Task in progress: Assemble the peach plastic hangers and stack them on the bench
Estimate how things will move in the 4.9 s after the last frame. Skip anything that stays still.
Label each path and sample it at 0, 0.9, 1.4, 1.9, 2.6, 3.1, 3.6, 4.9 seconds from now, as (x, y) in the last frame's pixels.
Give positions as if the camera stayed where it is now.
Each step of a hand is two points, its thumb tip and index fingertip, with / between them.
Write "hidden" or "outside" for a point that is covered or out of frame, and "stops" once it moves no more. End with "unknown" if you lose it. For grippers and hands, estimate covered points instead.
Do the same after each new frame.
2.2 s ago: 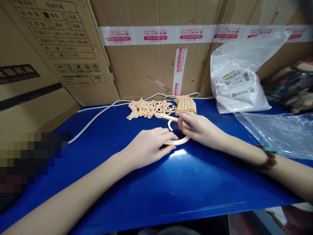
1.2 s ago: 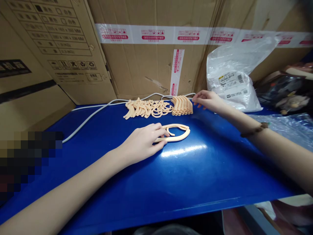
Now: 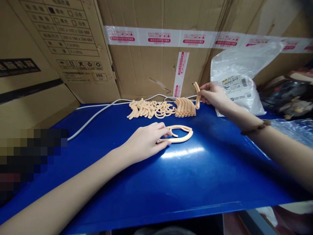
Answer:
peach folding hanger body: (179, 134) (179, 133) (179, 133) (179, 133) (179, 133) (179, 133) (170, 135) (176, 134)
curved peach hanger arm: (198, 95) (192, 105) (192, 105) (192, 105) (193, 105) (193, 105) hidden hidden
left hand: (169, 142)/(171, 138) (169, 141)/(172, 139) (169, 140)/(172, 139) (169, 141)/(172, 140) (169, 141)/(172, 140) (170, 141)/(171, 138) (139, 110)/(136, 114) (163, 125)/(162, 127)
right hand: (198, 94)/(198, 90) (189, 100)/(192, 104) (191, 101)/(191, 101) (190, 100)/(191, 101) (191, 99)/(191, 97) (192, 98)/(193, 94) (171, 143)/(169, 138) (185, 120)/(182, 125)

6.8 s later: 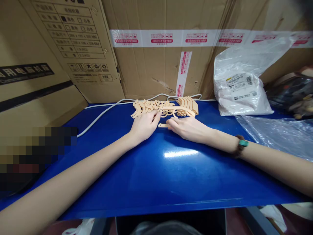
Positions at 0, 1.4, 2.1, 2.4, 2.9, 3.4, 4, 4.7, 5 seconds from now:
peach folding hanger body: (178, 116) (180, 116) (180, 116) (178, 119) (179, 119) (178, 119) (178, 119) (173, 118) (174, 125)
small peach hanger clip: hidden (162, 127) (163, 125) (164, 126) (163, 127) (161, 129) (160, 129) (157, 129) (158, 138)
left hand: (161, 113)/(158, 122) (167, 130)/(159, 129) (166, 129)/(157, 125) (166, 129)/(157, 127) (164, 130)/(157, 129) (165, 131)/(157, 132) (163, 131)/(156, 132) (162, 128)/(158, 127) (158, 132)/(164, 130)
right hand: (168, 129)/(170, 127) (170, 130)/(167, 126) (171, 129)/(170, 127) (170, 129)/(173, 131) (170, 131)/(170, 131) (170, 132)/(168, 129) (169, 130)/(170, 130) (178, 111)/(174, 117) (177, 112)/(173, 115)

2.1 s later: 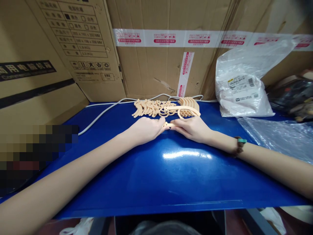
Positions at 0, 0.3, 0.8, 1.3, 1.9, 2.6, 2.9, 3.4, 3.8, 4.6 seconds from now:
peach folding hanger body: (182, 116) (180, 119) (181, 119) (180, 118) (179, 118) (175, 118) (175, 125) (173, 125) (173, 125) (166, 130)
small peach hanger clip: (165, 125) (165, 125) (165, 126) (163, 129) (162, 129) (159, 129) (160, 137) (160, 136) (161, 135) (164, 122)
left hand: (168, 128)/(158, 125) (167, 128)/(158, 126) (166, 130)/(158, 128) (166, 131)/(158, 131) (164, 130)/(157, 131) (164, 127)/(159, 126) (160, 131)/(165, 130) (162, 125)/(164, 121) (168, 125)/(165, 126) (158, 121)/(157, 121)
right hand: (172, 128)/(172, 127) (171, 129)/(175, 131) (171, 130)/(171, 131) (171, 131)/(169, 129) (171, 130)/(171, 130) (180, 110)/(176, 116) (179, 112)/(174, 115) (178, 115)/(174, 113) (177, 115)/(175, 113) (173, 131)/(170, 133)

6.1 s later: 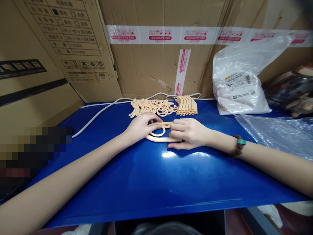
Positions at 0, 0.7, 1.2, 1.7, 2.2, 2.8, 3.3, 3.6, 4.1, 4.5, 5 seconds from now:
peach folding hanger body: (159, 132) (156, 129) (155, 128) (155, 128) (166, 129) (161, 129) (160, 129) (161, 130) (164, 126) (164, 123) (165, 122)
small peach hanger clip: (134, 110) (134, 110) (134, 110) (136, 98) (169, 123) (178, 123) (177, 111) (175, 119) (177, 122) stops
left hand: (162, 125)/(162, 124) (133, 111)/(125, 113) (136, 118)/(128, 119) (135, 108)/(130, 110) (168, 132)/(163, 135) (162, 130)/(161, 129) (163, 128)/(161, 126) (171, 142)/(171, 135) (169, 129)/(165, 132) (169, 126)/(166, 129) (169, 127)/(167, 132)
right hand: (169, 147)/(174, 140) (169, 139)/(173, 136) (169, 139)/(173, 136) (169, 139)/(169, 133) (172, 124)/(166, 117) (176, 115)/(180, 116) (179, 115)/(177, 115) (176, 122)/(174, 120) (179, 123)/(178, 129) (179, 122)/(181, 129) (176, 128)/(174, 128)

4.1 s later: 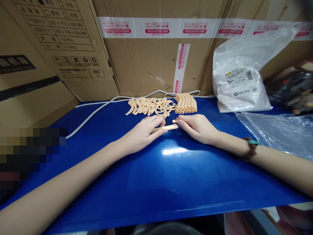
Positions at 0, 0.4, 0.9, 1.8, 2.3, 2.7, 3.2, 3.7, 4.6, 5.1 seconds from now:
peach folding hanger body: (162, 125) (162, 122) (163, 121) (163, 124) (164, 122) (164, 120) (165, 121) (164, 123) (164, 125) (161, 133)
small peach hanger clip: (175, 121) (177, 120) (177, 122) (176, 127) (176, 123) (177, 122) (179, 122) (178, 125) (183, 130) (188, 142)
left hand: (167, 129)/(164, 132) (167, 125)/(164, 128) (167, 127)/(165, 132) (165, 128)/(169, 124) (166, 127)/(166, 132) (165, 126)/(165, 130) (166, 128)/(168, 130) (166, 129)/(168, 131) (166, 131)/(165, 135) (170, 141)/(168, 128)
right hand: (177, 122)/(177, 128) (178, 121)/(180, 129) (175, 127)/(173, 128) (176, 130)/(173, 128) (176, 126)/(176, 132) (174, 123)/(178, 128) (174, 126)/(176, 127) (175, 129)/(178, 130) (176, 132)/(176, 130) (180, 161)/(188, 143)

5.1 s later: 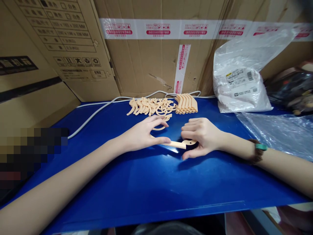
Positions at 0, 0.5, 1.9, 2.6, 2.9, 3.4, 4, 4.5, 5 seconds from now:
peach folding hanger body: (162, 133) (160, 134) (160, 136) (163, 131) (165, 132) (169, 137) (171, 135) (144, 126) (142, 122)
small peach hanger clip: (167, 118) (167, 118) (165, 117) (166, 118) (166, 120) (164, 126) (158, 136) (132, 130) (131, 125)
small peach hanger clip: (189, 142) (186, 144) (177, 151) (175, 128) (175, 127) (174, 125) (164, 127) (133, 122) (132, 118)
left hand: (171, 141)/(169, 129) (163, 132)/(166, 124) (163, 130)/(165, 125) (164, 128)/(165, 124) (161, 124)/(166, 123) (156, 130)/(166, 123) (159, 141)/(166, 126) (132, 135)/(135, 121) (133, 129)/(134, 116)
right hand: (181, 161)/(189, 144) (177, 158)/(177, 143) (176, 160)/(169, 153) (183, 131)/(174, 133) (184, 128)/(176, 132) (183, 126)/(176, 127) (178, 130)/(173, 130) stops

